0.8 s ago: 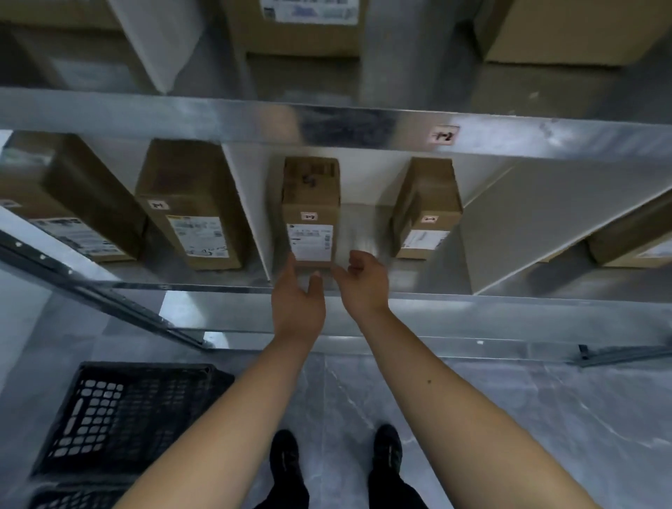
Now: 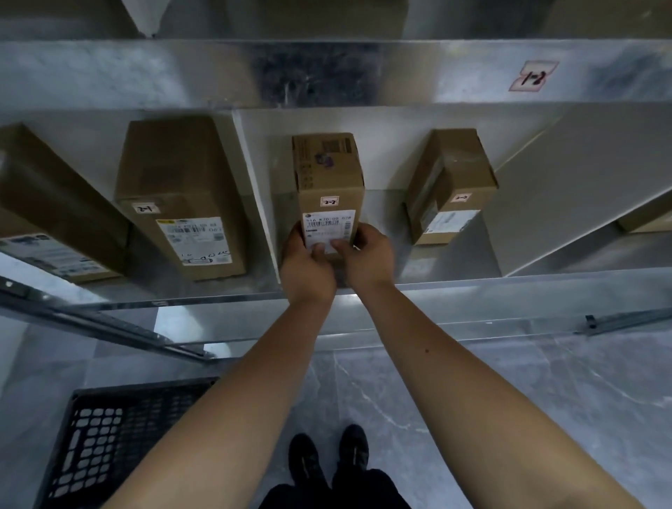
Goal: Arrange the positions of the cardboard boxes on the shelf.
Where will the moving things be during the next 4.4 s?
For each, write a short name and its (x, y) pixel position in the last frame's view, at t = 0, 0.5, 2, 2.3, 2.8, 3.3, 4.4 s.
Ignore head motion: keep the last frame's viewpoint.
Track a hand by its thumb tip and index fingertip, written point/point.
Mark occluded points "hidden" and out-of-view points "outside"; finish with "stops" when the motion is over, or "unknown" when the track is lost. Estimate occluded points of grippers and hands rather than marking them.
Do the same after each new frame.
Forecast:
cardboard box with yellow-and-white label: (184, 197) (184, 197) (195, 193) (202, 190) stops
taped cardboard box with black-and-white label: (52, 210) (52, 210) (52, 210) (52, 210) (52, 210) (52, 210) (54, 191)
left hand: (320, 243)/(309, 225) (316, 229)/(310, 216) (202, 266)/(188, 234) (200, 255)/(195, 235) (205, 254)/(193, 228) (151, 284)/(129, 262) (52, 266)/(57, 248)
right hand: (337, 240)/(342, 228) (338, 226)/(341, 215) (209, 267)/(229, 246) (224, 255)/(230, 251) (224, 255)/(232, 244) (157, 288)/(167, 288) (86, 250)/(97, 242)

